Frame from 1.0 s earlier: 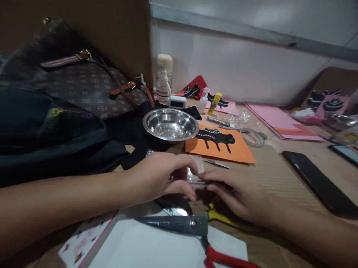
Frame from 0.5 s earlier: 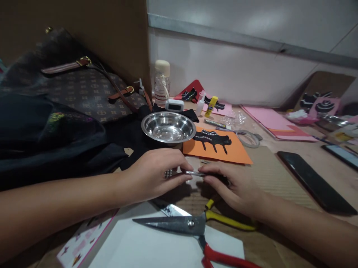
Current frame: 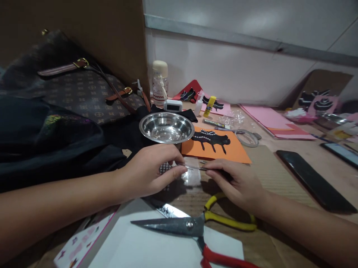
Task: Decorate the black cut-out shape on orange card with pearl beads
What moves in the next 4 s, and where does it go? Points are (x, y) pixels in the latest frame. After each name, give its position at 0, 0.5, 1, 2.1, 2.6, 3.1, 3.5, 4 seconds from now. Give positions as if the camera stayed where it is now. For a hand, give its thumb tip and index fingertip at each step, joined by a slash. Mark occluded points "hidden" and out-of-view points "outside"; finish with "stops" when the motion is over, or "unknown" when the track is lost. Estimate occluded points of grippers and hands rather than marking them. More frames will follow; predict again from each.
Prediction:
scissors with red and yellow handles: (191, 225) (191, 225) (191, 225) (191, 225) (191, 225) (192, 227) (207, 245) (192, 236)
clear sheet of pearl stickers: (180, 177) (185, 173) (184, 173) (176, 178) (188, 172) (175, 181) (174, 182) (179, 178)
long metal tweezers: (199, 168) (197, 173) (196, 172) (248, 150) (253, 157) stops
left hand: (184, 168)/(181, 168) (188, 177)/(183, 177) (190, 181)/(183, 175) (176, 163)/(185, 163) (186, 182)/(185, 181) (182, 175)/(182, 178) (184, 176)/(184, 178) (183, 171)/(181, 172)
right hand: (210, 171)/(204, 172) (205, 176)/(198, 175) (206, 174)/(199, 173) (248, 162)/(245, 162) (227, 262)/(210, 215) (242, 249)/(211, 217) (241, 216)/(206, 200) (222, 205)/(190, 193)

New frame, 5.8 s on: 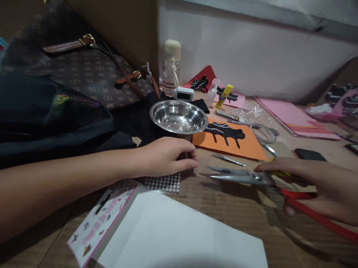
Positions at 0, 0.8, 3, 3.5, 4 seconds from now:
scissors with red and yellow handles: (258, 178) (245, 179) hidden hidden hidden
left hand: (196, 164)/(194, 166) (197, 167)/(195, 169) (202, 149)/(194, 155) (200, 151)/(204, 150) (195, 150)/(203, 152)
right hand: (276, 186)/(258, 172) (262, 190)/(241, 174) unknown

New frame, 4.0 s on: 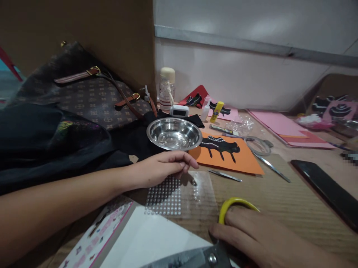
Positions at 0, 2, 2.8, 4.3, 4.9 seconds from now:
scissors with red and yellow handles: hidden (214, 258) outside stops
clear sheet of pearl stickers: (180, 195) (180, 195) (195, 196) (179, 208) (179, 206)
left hand: (188, 167)/(196, 170) (182, 169)/(172, 175) (193, 203)/(192, 196) (192, 186)/(193, 188) (192, 183)/(192, 185)

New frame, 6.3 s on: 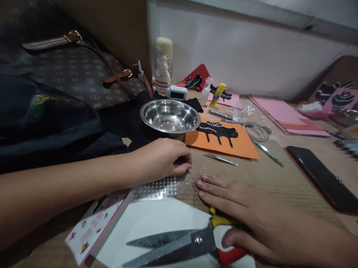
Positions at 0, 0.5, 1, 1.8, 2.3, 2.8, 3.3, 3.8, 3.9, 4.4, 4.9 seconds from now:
clear sheet of pearl stickers: (173, 187) (174, 186) (184, 180) (184, 169) (187, 173) (184, 183) (184, 183) (174, 182) stops
left hand: (187, 166)/(188, 166) (188, 163)/(188, 162) (190, 172)/(183, 171) (183, 175)/(183, 178) (186, 176)/(182, 177) (182, 179)/(182, 177) (185, 175)/(184, 173) (189, 168)/(185, 166) (189, 168)/(185, 167) (186, 165)/(186, 164) (185, 163)/(184, 163)
right hand: (222, 241)/(199, 197) (222, 238)/(198, 197) (222, 210)/(205, 188) (199, 182)/(188, 179) (199, 177)/(189, 173) (195, 167)/(187, 169) (193, 168)/(188, 170) (190, 168)/(183, 167) (190, 167)/(184, 167) (191, 161)/(185, 162) (189, 163)/(184, 164)

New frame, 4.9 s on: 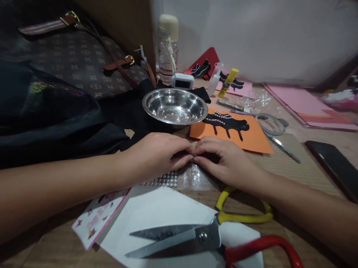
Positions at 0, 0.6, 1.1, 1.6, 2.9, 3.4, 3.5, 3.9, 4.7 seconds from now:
scissors with red and yellow handles: (204, 237) (204, 237) (204, 237) (204, 237) (204, 237) (243, 191) (249, 184) (269, 161) (242, 172)
right hand: (194, 156)/(189, 158) (194, 158)/(191, 162) (194, 157)/(192, 160) (193, 159)/(192, 161) (256, 258)/(214, 212) unknown

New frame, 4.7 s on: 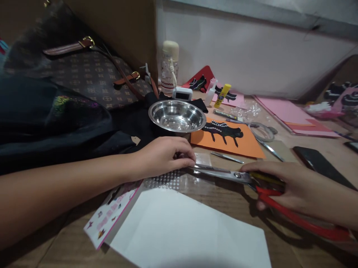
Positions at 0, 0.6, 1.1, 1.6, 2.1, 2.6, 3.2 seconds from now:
scissors with red and yellow handles: (239, 176) (238, 178) (247, 173) (236, 193) (224, 212) stops
small strip of pearl beads: (195, 165) (193, 167) (193, 158) (194, 160) (199, 162) (202, 165) (226, 127)
left hand: (194, 163)/(194, 164) (193, 166)/(192, 168) (193, 153)/(192, 156) (197, 156)/(195, 156) (200, 156)/(202, 157) (202, 171)/(207, 163) (192, 170)/(198, 142)

